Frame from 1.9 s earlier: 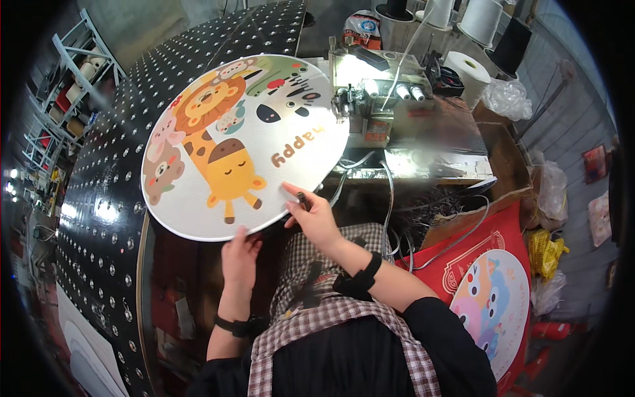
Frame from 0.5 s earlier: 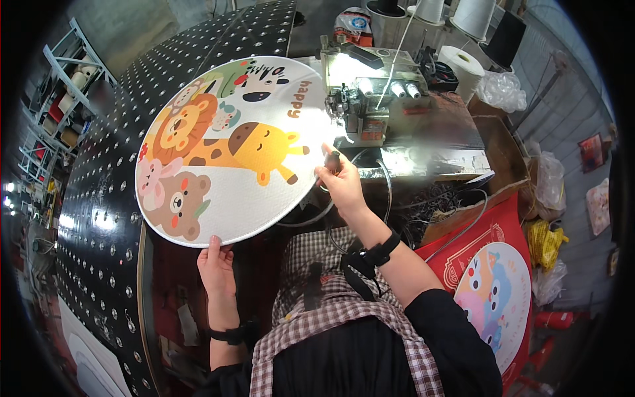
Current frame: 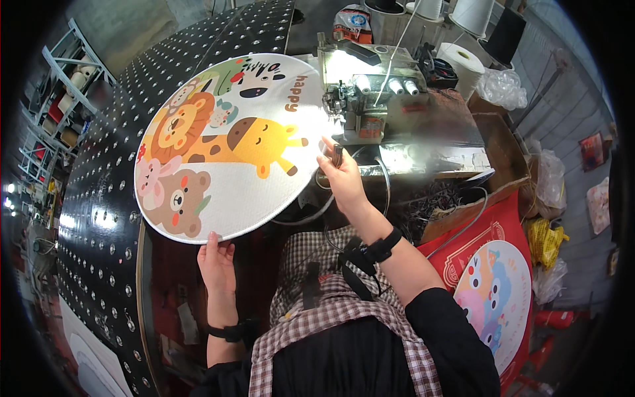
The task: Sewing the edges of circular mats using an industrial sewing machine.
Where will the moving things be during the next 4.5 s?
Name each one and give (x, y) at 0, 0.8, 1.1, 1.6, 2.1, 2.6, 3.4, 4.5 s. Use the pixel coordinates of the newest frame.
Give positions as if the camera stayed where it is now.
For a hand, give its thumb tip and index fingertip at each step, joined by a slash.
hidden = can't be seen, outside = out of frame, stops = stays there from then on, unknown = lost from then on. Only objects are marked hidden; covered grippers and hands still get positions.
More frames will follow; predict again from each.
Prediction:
round cartoon animal mat: (229, 139) (219, 115) (223, 113) (219, 107) (231, 103) (229, 105) (228, 105) (187, 129)
small dark lighter: (336, 155) (298, 130) (326, 138) (305, 125) (301, 120) (300, 121) (292, 115) (255, 134)
left hand: (213, 235)/(218, 236) (169, 192)/(167, 185) (171, 163)/(157, 145) (280, 111)/(282, 103) (285, 110)/(294, 98) (289, 116)/(295, 108) (281, 112)/(289, 100) (225, 140)/(235, 120)
right hand: (320, 158)/(322, 140) (282, 136)/(284, 121) (314, 140)/(319, 131) (318, 114)/(296, 125) (306, 108)/(298, 114) (307, 111)/(298, 118) (300, 111)/(289, 123) (258, 115)/(258, 137)

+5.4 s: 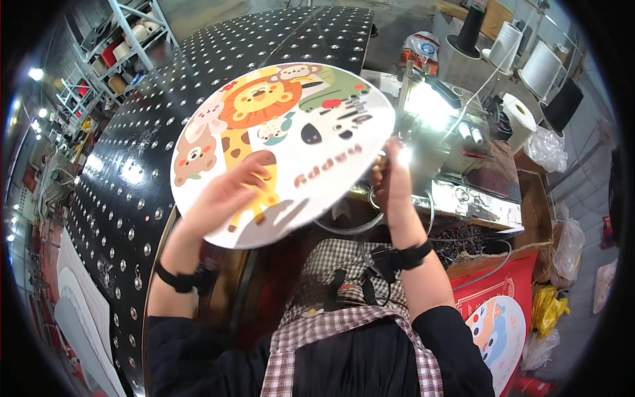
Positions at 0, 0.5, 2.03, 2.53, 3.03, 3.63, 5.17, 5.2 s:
round cartoon animal mat: (277, 145) (267, 161) hidden hidden hidden hidden hidden hidden
large round grey mandala mat: (77, 339) (77, 339) (93, 352) (81, 342) (96, 309) (211, 208) (164, 222) (166, 216)
left hand: (253, 184)/(264, 161) (165, 184)/(169, 183) (108, 361)/(110, 357) (89, 363)/(92, 360) (155, 273)/(175, 272) (135, 325)/(141, 317) (125, 332)/(128, 324) (127, 327)/(130, 319)
right hand: (391, 142)/(379, 151) (374, 159)/(373, 153) (468, 222)/(463, 226) (444, 214)/(442, 221) (383, 224)/(380, 229) (354, 174)/(343, 177) (371, 104)/(362, 111) (379, 101)/(370, 107)

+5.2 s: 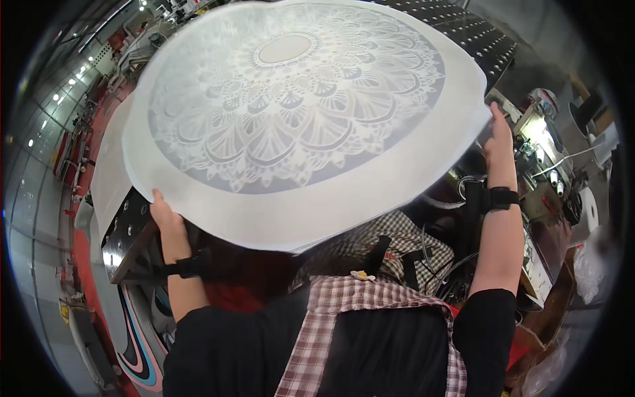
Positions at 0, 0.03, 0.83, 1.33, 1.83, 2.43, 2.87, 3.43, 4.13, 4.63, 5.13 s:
large round grey mandala mat: (290, 89) (297, 85) (350, 91) (333, 86) (335, 89) (332, 94) (333, 83) (311, 70) (312, 70) (355, 82) (368, 90)
small dark lighter: hidden hidden (484, 167) hidden hidden hidden hidden (477, 194) (479, 192) (486, 184) (497, 184)
bunch of grey trimmed edge strips: (449, 202) (449, 202) (449, 202) (449, 202) (471, 184) (521, 249) (547, 292) hidden hidden hidden hidden
left hand: (156, 188)/(163, 184) (162, 184)/(168, 179) (198, 196)/(210, 181) (185, 181)/(198, 174) (188, 182)/(201, 175) (187, 182)/(198, 179) (190, 188)/(203, 183) (203, 188)/(211, 180) (185, 181)/(190, 175) (196, 185)/(210, 179) (204, 189)/(215, 184)
right hand: (489, 105)/(479, 107) (496, 107)/(487, 107) (471, 157)/(473, 148) (459, 206)/(458, 176) (472, 193)/(470, 184) (534, 282)/(534, 281) (577, 291)/(589, 274) (470, 184)/(476, 167) (463, 180)/(470, 165) (474, 172)/(478, 162) (485, 174)/(493, 165)

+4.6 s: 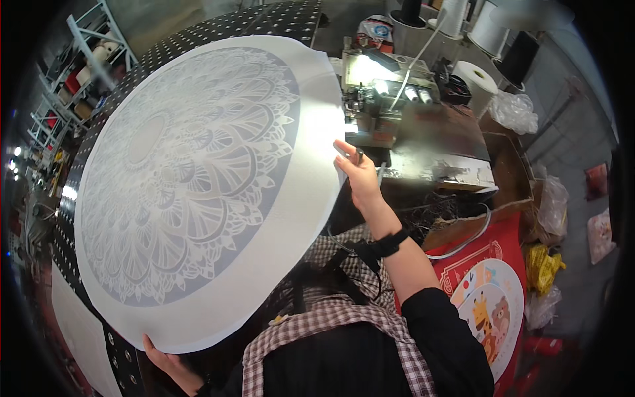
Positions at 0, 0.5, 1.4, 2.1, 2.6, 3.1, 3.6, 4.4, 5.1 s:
large round grey mandala mat: (182, 167) (196, 164) (190, 160) (188, 167) (189, 169) (189, 162) stops
small dark lighter: (358, 157) (370, 148) (349, 185) (348, 195) (342, 206) (326, 231) (341, 200) (325, 236) (350, 181)
left hand: (144, 331)/(149, 319) (152, 331)/(156, 320) (154, 321)/(156, 310) (228, 317)/(224, 308) (155, 332)/(157, 320) (191, 322)/(190, 311) (151, 334)/(153, 317) (224, 319)/(223, 311) (141, 328)/(148, 316)
right hand: (339, 158)/(337, 143) (352, 149)/(355, 134) (328, 190)/(335, 164) (327, 199)/(336, 169) (319, 214)/(325, 184) (305, 238)/(313, 202) (319, 206)/(322, 179) (308, 241)/(310, 208) (331, 186)/(330, 167)

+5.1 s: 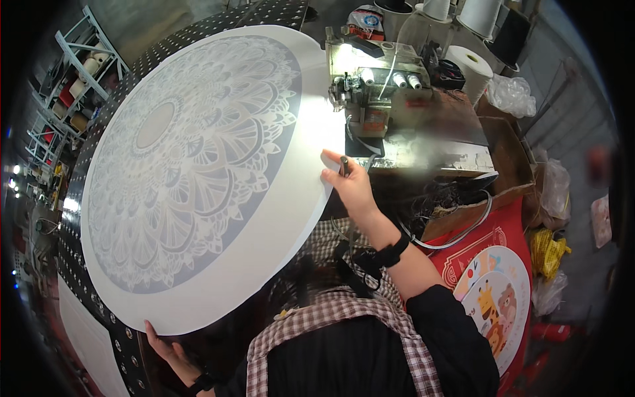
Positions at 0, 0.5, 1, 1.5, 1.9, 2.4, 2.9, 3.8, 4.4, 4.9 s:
small dark lighter: (343, 167) (313, 218) (319, 209) (347, 172) (311, 221) (338, 183) (317, 206) (316, 217) (327, 197) (329, 186)
left hand: (144, 321)/(151, 310) (182, 313)/(180, 300) (181, 315)/(180, 300) (175, 311)/(176, 300) (206, 303)/(209, 294) (176, 309)/(179, 299) (218, 307)/(223, 296) (214, 306)/(217, 299) (183, 310)/(191, 305) (160, 319)/(160, 307)
right hand: (325, 172)/(324, 154) (296, 228)/(297, 193) (302, 217)/(302, 189) (327, 179)/(330, 156) (294, 230)/(293, 200) (319, 184)/(324, 162) (301, 213)/(299, 187) (300, 224)/(298, 196) (311, 203)/(312, 175) (314, 193)/(311, 168)

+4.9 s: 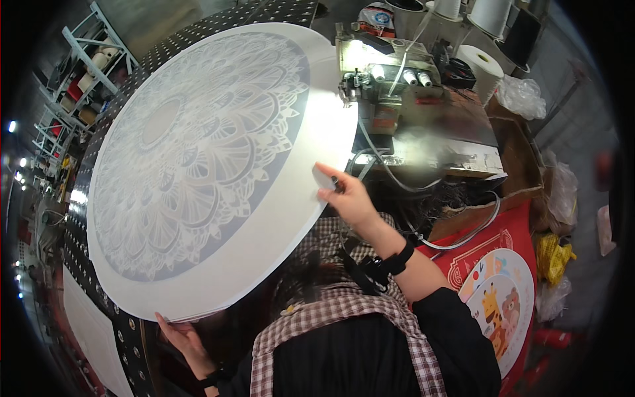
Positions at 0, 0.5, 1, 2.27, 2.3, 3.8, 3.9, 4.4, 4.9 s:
large round grey mandala mat: (197, 147) (196, 146) (196, 150) (169, 157) (170, 156) (168, 154) (172, 154) (191, 142) (198, 148)
small dark lighter: (337, 186) (322, 216) (344, 179) (340, 213) (339, 215) (360, 163) (360, 165) (336, 193) (355, 170)
left hand: (165, 315)/(165, 303) (201, 305)/(209, 302) (170, 314)/(173, 299) (228, 298)/(234, 294) (231, 297)/(237, 292) (133, 366)/(130, 363) (132, 344)/(129, 340) (122, 288)/(110, 284) (129, 304)/(125, 298)
right hand: (322, 192)/(319, 167) (306, 221)/(305, 191) (326, 189)/(322, 164) (325, 212)/(323, 182) (323, 215)/(321, 185) (341, 170)/(338, 146) (342, 171)/(341, 147) (324, 197)/(326, 168) (337, 174)/(340, 149)

